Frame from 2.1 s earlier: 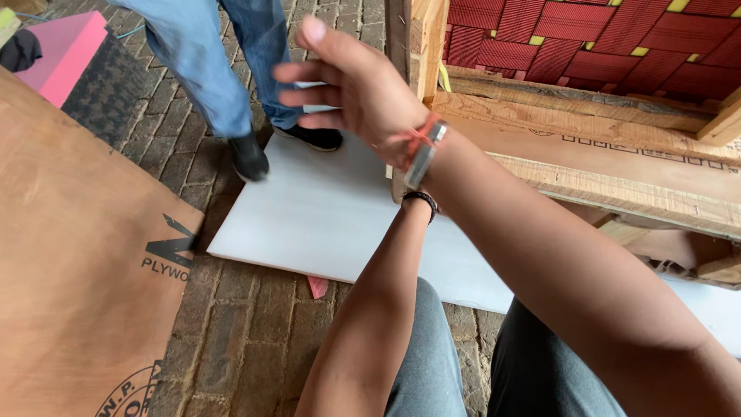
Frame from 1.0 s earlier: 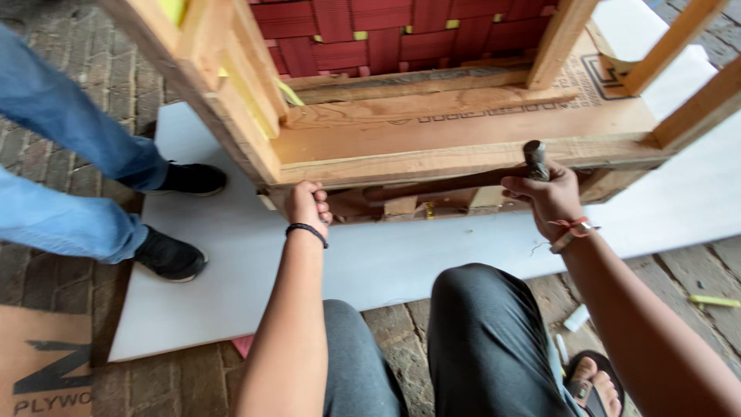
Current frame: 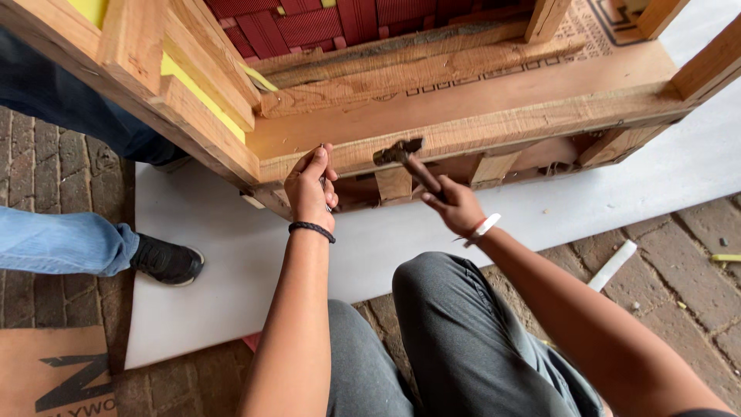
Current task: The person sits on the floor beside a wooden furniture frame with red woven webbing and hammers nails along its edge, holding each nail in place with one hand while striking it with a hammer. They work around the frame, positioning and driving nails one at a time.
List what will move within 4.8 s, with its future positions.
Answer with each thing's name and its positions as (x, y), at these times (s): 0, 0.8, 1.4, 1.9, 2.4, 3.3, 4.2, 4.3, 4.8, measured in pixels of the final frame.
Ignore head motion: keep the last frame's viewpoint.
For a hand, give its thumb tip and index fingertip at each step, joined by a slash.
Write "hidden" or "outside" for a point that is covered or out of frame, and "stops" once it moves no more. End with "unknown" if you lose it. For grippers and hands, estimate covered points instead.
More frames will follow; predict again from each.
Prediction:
hammer with wooden handle: (424, 175) (478, 160) (485, 147) (476, 143) (491, 132) (521, 49) outside (456, 156) (474, 151)
metal nail: hidden (380, 128) (398, 129) stops
left hand: (321, 149)/(329, 148) (392, 121)/(390, 124) (407, 120)/(405, 122) (409, 119)/(407, 121) (408, 119)/(407, 123) (351, 114)/(353, 113) (347, 138)/(341, 124) stops
right hand: (413, 194)/(420, 187) (488, 222)/(484, 209) (512, 188)/(499, 196) (504, 187)/(494, 196) (508, 171)/(508, 192) (510, 149)/(510, 168) (537, 108)/(520, 141) (472, 163)/(488, 185) (497, 175)/(499, 194)

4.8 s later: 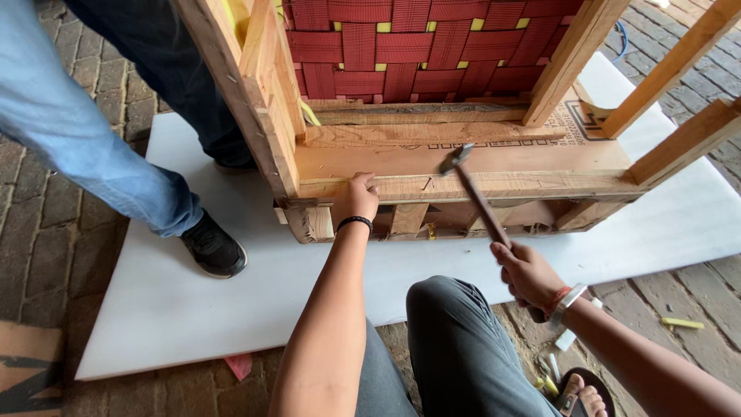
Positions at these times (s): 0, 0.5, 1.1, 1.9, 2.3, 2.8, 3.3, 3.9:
hammer with wooden handle: (486, 215) (493, 217) (531, 189) (525, 169) (646, 172) (655, 166) (652, 160) (469, 217)
bunch of metal nails: hidden hidden hidden hidden (362, 201) (369, 199) (368, 205) (371, 214)
left hand: (374, 186)/(369, 175) (372, 186)/(368, 174) (372, 186)/(372, 176) (345, 166)/(353, 177) (348, 179)/(350, 180) (363, 179)/(360, 177) (364, 166)/(363, 179) (374, 173)/(375, 171)
right hand: (504, 236)/(503, 252) (507, 232)/(508, 253) (550, 214)/(538, 239) (554, 200)/(547, 224) (639, 174)/(586, 198) (599, 188)/(555, 206) (588, 195)/(544, 208) (489, 232)/(493, 260)

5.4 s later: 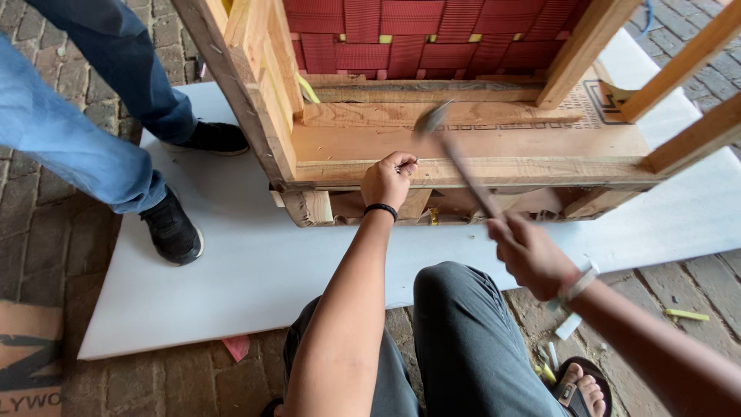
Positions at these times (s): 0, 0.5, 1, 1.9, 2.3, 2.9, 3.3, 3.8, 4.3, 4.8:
hammer with wooden handle: (472, 185) (511, 166) (547, 141) (478, 198) (459, 215) (491, 196) (487, 182) (510, 155) (467, 185) (446, 205)
bunch of metal nails: hidden hidden hidden (359, 185) (352, 182) (339, 168) (339, 170) (339, 171) (326, 179) (297, 170)
left hand: (411, 165)/(412, 164) (400, 159)/(402, 153) (345, 152)/(352, 154) (342, 162)/(344, 156) (336, 152)/(340, 150) (325, 146)/(336, 151) (326, 150)/(336, 150) (324, 144)/(337, 138) (321, 144)/(321, 149) (310, 155)/(302, 151)
right hand: (494, 219)/(497, 241) (534, 209)/(520, 232) (564, 195)/(549, 217) (504, 210)/(503, 246) (485, 218)/(488, 250) (505, 206)/(501, 237) (508, 200)/(502, 229) (503, 203)/(499, 227) (479, 211)/(488, 239) (464, 227)/(475, 255)

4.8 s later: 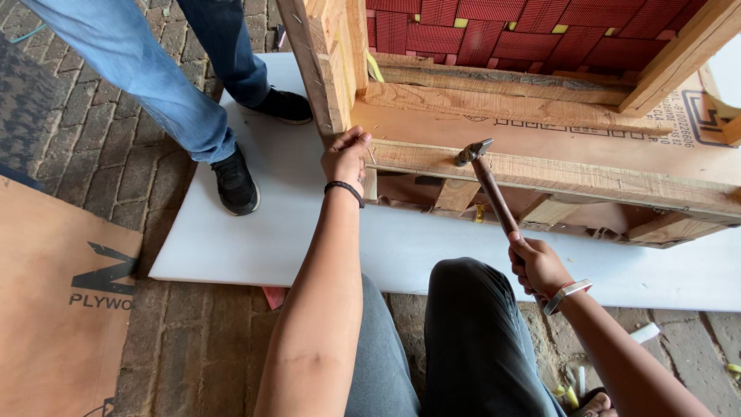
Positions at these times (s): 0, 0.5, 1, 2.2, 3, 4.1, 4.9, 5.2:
hammer with wooden handle: (498, 205) (495, 203) (434, 172) (425, 146) (565, 46) (473, 110) (464, 102) (464, 110)
bunch of metal nails: (353, 147) (347, 145) (354, 146) hidden (336, 150) (328, 148) (320, 128) (320, 128)
metal nail: (370, 155) (365, 149) (370, 145) (371, 143) stops
left hand: (368, 134)/(361, 129) (368, 140)/(360, 134) (372, 139)/(364, 137) (373, 139)/(366, 138) (325, 131)/(327, 137) (304, 133)/(310, 131) (342, 119)/(321, 111) (341, 119)/(321, 111)
right hand: (513, 231)/(519, 262) (508, 232)/(507, 255) (459, 207)/(449, 220) (435, 184)/(439, 200) (515, 144)/(490, 164) (490, 143)/(464, 170) (468, 143)/(473, 142) (465, 149)/(473, 149)

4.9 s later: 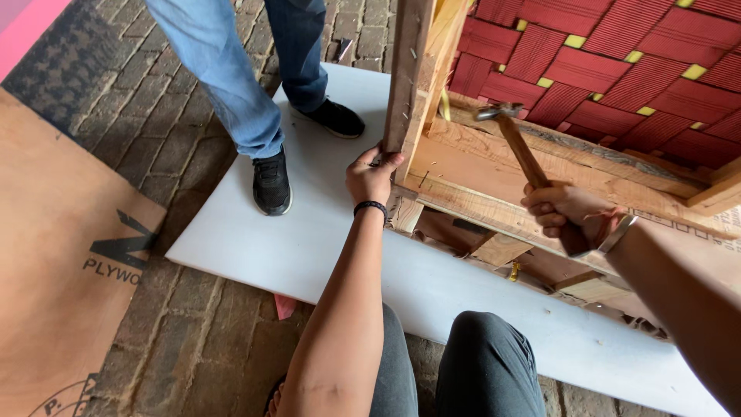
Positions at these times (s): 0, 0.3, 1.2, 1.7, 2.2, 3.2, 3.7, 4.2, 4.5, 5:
hammer with wooden handle: (533, 170) (531, 177) (471, 214) (471, 226) (481, 206) (465, 229) (442, 272) (465, 233) (431, 269) (532, 146)
bunch of metal nails: (377, 159) (377, 158) (383, 157) (380, 160) (381, 160) (377, 159) (377, 157) (374, 161) (372, 163) (351, 167)
left hand: (403, 156)/(382, 142) (402, 155)/(382, 142) (405, 153)/(385, 139) (406, 156)/(385, 142) (406, 156)/(385, 142) (395, 148)/(387, 140) (394, 149)/(384, 142) (392, 151)/(384, 145) (389, 155)/(382, 147) (372, 163)/(368, 158)
right hand: (527, 212)/(533, 211) (522, 216)/(530, 217) (457, 246)/(466, 241) (471, 264)/(477, 254) (485, 251)/(496, 239) (483, 265)/(490, 263) (439, 308)/(436, 312) (486, 244)/(480, 263) (443, 298)/(440, 313) (534, 194)/(550, 197)

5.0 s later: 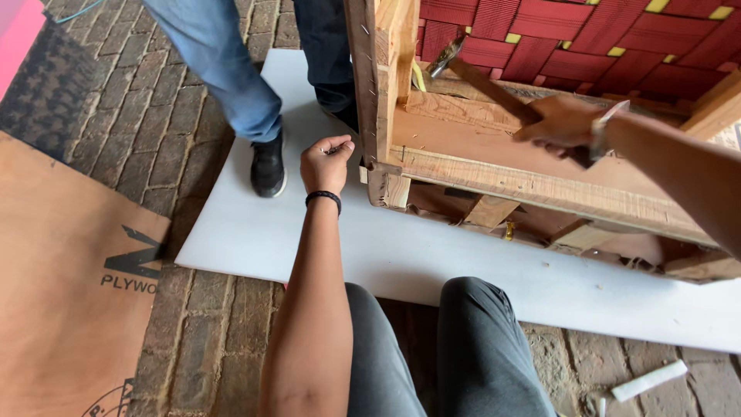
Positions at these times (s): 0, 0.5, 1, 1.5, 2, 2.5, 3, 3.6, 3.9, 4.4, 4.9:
hammer with wooden handle: (506, 101) (485, 124) (495, 130) (491, 126) (486, 124) (455, 181) (490, 162) (467, 182) (495, 171) (465, 190) (485, 160)
bunch of metal nails: (332, 149) (338, 154) (343, 147) (344, 143) (346, 143) (348, 143) (350, 143) (346, 146) stops
right hand: (514, 148)/(531, 149) (502, 155)/(512, 149) (506, 170)/(518, 166) (498, 159)/(505, 168) (501, 162)/(501, 174) (484, 213)/(498, 221) (471, 183)/(478, 182) (478, 211)/(476, 204) (482, 204)/(487, 202) (476, 221)/(480, 218) (481, 197)/(487, 190)

